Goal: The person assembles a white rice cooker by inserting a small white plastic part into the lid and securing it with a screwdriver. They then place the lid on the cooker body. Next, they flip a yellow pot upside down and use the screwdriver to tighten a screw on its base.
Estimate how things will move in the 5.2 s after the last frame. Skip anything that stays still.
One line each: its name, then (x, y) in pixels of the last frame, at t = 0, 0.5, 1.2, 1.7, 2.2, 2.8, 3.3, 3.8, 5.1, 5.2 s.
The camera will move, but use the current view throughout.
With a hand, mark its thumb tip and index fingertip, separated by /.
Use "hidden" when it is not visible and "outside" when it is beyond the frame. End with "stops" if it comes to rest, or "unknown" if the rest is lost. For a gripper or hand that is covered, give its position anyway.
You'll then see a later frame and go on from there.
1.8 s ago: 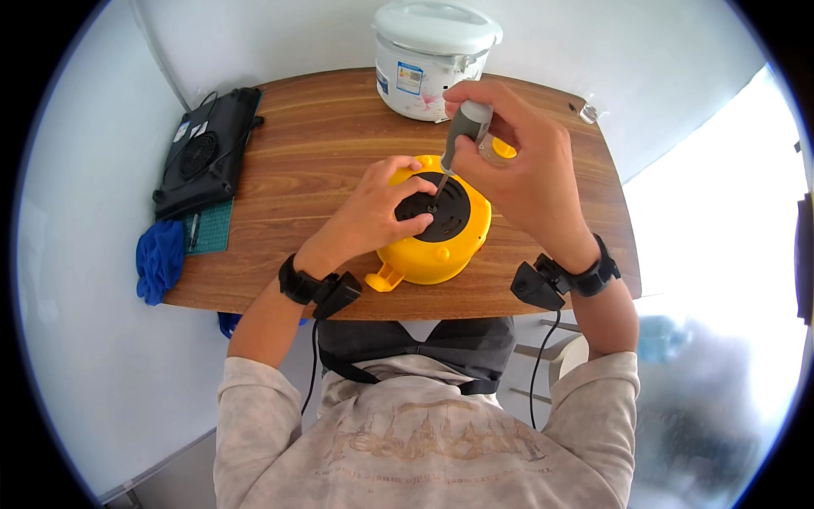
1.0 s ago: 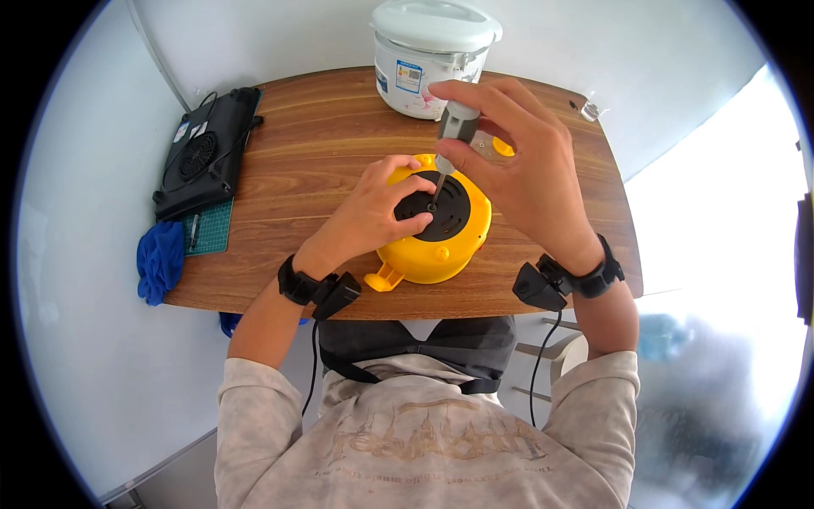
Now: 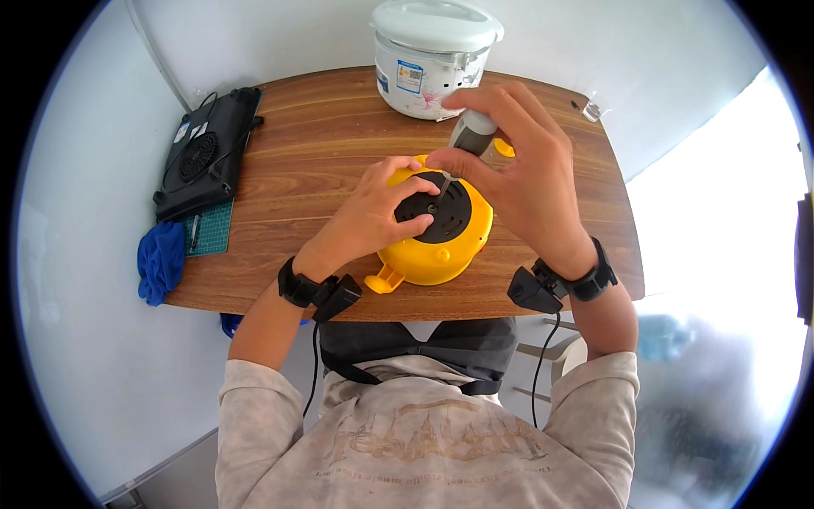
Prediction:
right hand: (442, 157)/(456, 94) (460, 132)/(462, 88) (446, 148)/(446, 90) (458, 142)/(452, 94) (457, 147)/(459, 84) (463, 137)/(456, 99) (455, 146)/(464, 102) (461, 145)/(462, 98) (462, 143)/(449, 108) (455, 149)/(450, 109)

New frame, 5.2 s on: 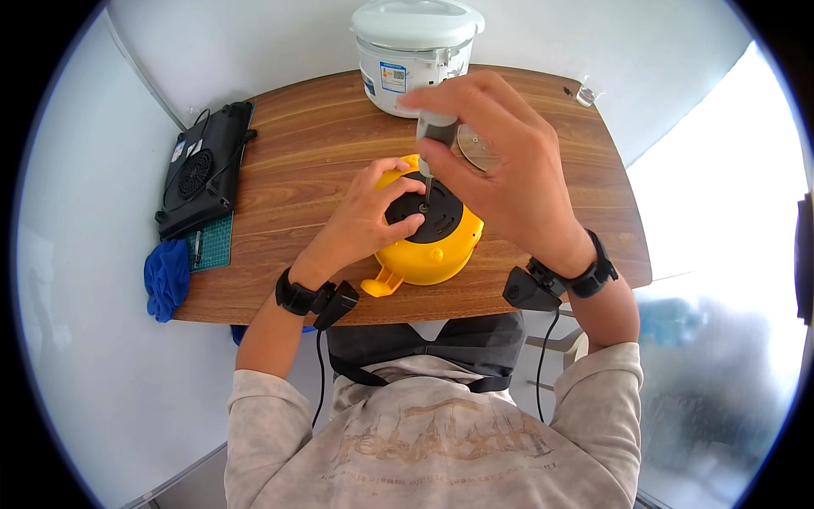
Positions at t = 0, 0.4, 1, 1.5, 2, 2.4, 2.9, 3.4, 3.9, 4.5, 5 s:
right hand: (432, 147)/(420, 107) (438, 141)/(427, 101) (422, 149)/(414, 105) (441, 140)/(417, 103) (433, 138)/(426, 96) (434, 143)/(425, 98) (434, 142)/(422, 104) (434, 141)/(427, 105) (447, 129)/(442, 86) (450, 126)/(446, 84) (422, 143)/(425, 96)

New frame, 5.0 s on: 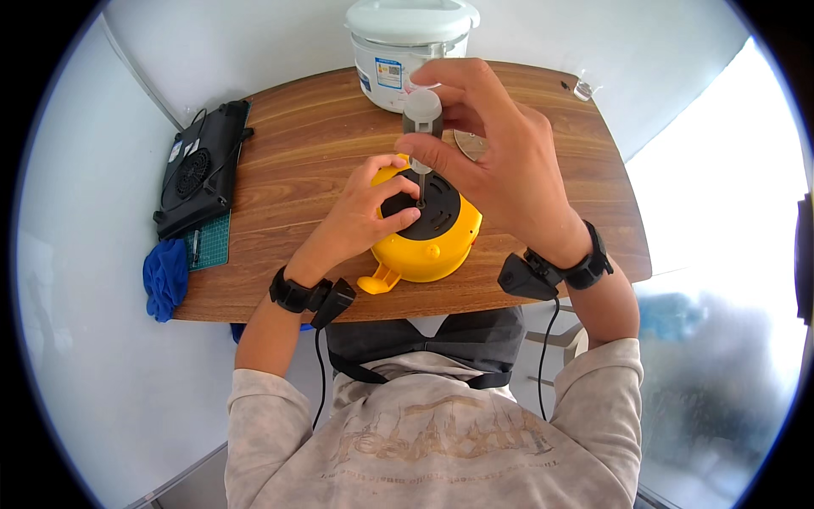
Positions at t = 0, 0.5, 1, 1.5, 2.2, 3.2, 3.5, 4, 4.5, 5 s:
left hand: (414, 215)/(410, 200) (415, 216)/(412, 200) (415, 216)/(412, 201) (415, 215)/(411, 200) (414, 216)/(412, 200) (412, 210)/(414, 196) (413, 201)/(415, 183) (423, 189)/(424, 186) stops
right hand: (417, 137)/(419, 89) (431, 122)/(421, 89) (417, 129)/(413, 86) (422, 135)/(424, 84) (430, 128)/(425, 86) (426, 135)/(422, 90) (435, 137)/(428, 94) (397, 145)/(409, 99) (405, 143)/(417, 80) (411, 154)/(415, 80)

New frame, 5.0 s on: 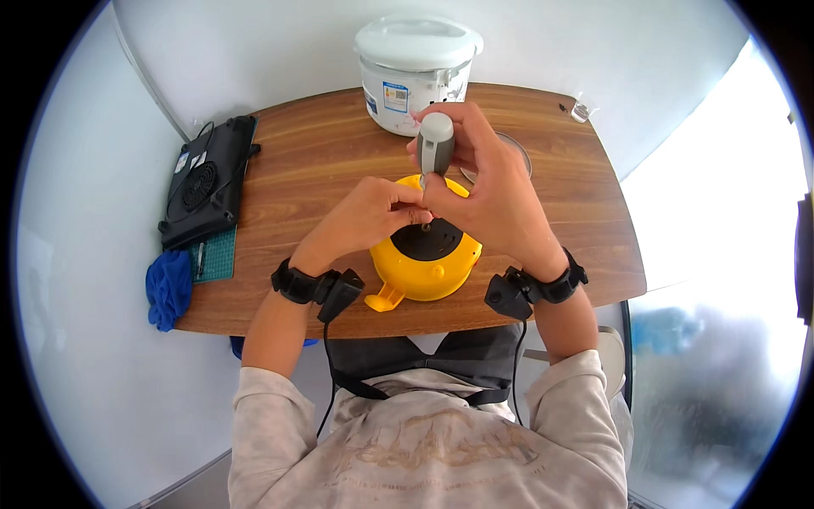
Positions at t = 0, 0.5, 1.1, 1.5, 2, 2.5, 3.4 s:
gray and white screwdriver: (434, 159) (448, 163) (455, 165) (449, 168) (434, 161) (442, 162) (446, 156)
left hand: (427, 217)/(429, 209) (429, 218)/(436, 206) (429, 220)/(434, 211) (417, 180)/(428, 126) (450, 187)/(438, 127) (448, 191)/(447, 138) (450, 183)/(451, 133)
right hand: (418, 181)/(424, 111) (417, 195)/(446, 127) (436, 195)/(448, 163) (425, 197)/(438, 154) (422, 202)/(433, 180) (427, 204)/(435, 186) (448, 155)/(455, 116)

